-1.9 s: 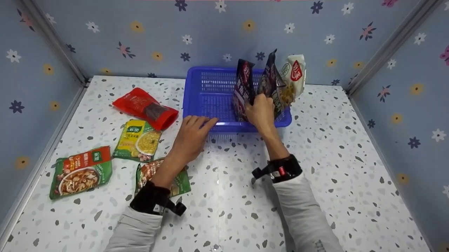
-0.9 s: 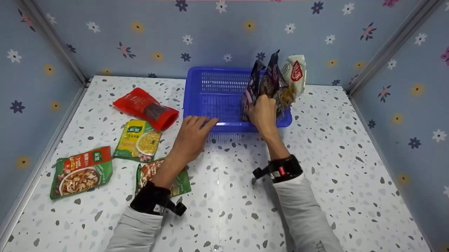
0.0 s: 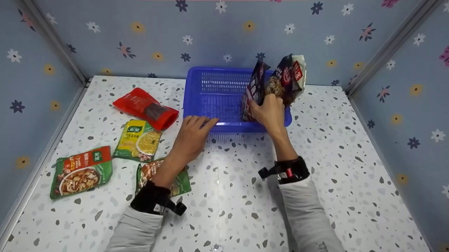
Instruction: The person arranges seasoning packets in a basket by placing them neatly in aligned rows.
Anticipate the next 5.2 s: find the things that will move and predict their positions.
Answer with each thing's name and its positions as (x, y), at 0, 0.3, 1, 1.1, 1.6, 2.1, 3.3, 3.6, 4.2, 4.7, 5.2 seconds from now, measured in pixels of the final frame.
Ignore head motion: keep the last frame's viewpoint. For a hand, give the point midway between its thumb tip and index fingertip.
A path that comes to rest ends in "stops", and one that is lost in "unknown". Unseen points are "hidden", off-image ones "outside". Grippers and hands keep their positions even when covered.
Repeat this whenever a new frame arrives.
right hand: (250, 101) (252, 101) (252, 99) (252, 99) (255, 100) (254, 101) (243, 101) stops

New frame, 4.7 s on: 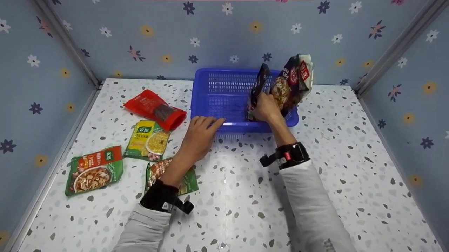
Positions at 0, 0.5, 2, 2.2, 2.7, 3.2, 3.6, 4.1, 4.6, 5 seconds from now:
large dark seasoning packet with food picture: (285, 87) (285, 87) (283, 89) (283, 88) (281, 88) (277, 86) (275, 85) (276, 86) stops
right hand: (248, 102) (251, 104) (280, 102) (282, 102) (278, 95) (271, 96) (269, 96) (274, 96) (264, 101) (240, 117)

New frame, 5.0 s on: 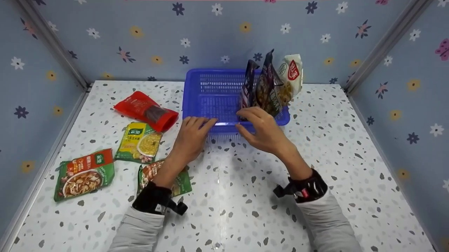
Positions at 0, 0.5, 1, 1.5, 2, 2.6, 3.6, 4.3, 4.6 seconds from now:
red dried chili packet: (146, 111) (146, 111) (146, 111) (146, 111) (146, 111) (148, 111) (152, 110) (153, 102) (153, 97)
left hand: (208, 123) (208, 123) (208, 123) (210, 121) (169, 100) (120, 95) (133, 103) (142, 91) (142, 87)

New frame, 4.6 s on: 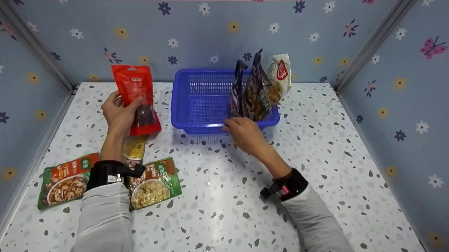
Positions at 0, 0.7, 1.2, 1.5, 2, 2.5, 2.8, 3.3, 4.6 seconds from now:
red dried chili packet: (138, 100) (154, 88) (194, 100) (199, 104) (208, 109) (223, 122) (225, 126) (226, 128) (237, 124)
left hand: (129, 89) (147, 83) (182, 96) (188, 101) (195, 106) (210, 118) (214, 123) (215, 125) (199, 109)
right hand: (218, 121) (218, 121) (218, 122) (218, 122) (222, 112) (237, 107) (238, 111) (238, 118) (249, 113)

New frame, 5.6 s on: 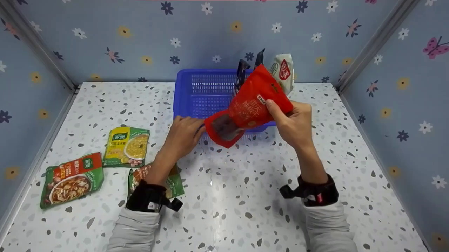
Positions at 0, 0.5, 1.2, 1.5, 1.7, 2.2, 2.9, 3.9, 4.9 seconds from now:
red dried chili packet: (248, 109) (241, 89) (212, 75) (209, 61) (212, 61) (216, 62) (220, 105) (222, 105) (226, 83)
right hand: (262, 100) (253, 86) (213, 68) (211, 70) (212, 70) (215, 71) (217, 59) (217, 55) (217, 113)

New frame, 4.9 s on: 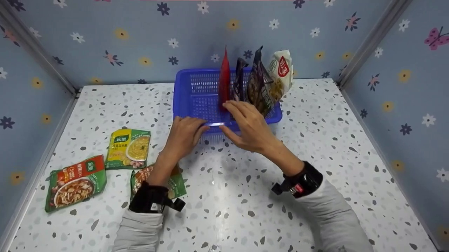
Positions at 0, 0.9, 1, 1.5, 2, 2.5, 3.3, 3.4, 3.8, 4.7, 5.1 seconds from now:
yellow corn soup packet: (128, 148) (128, 148) (128, 148) (128, 148) (128, 148) (128, 148) (139, 143) (141, 143) (145, 143) (144, 120) (174, 112)
left hand: (204, 121) (204, 122) (204, 122) (201, 121) (160, 124) (124, 137) (129, 135) (127, 132) (127, 133) (123, 114) (151, 104)
right hand: (217, 112) (224, 121) (224, 121) (223, 121) (223, 121) (223, 121) (223, 120) (223, 121) (223, 121) (223, 120) (220, 111)

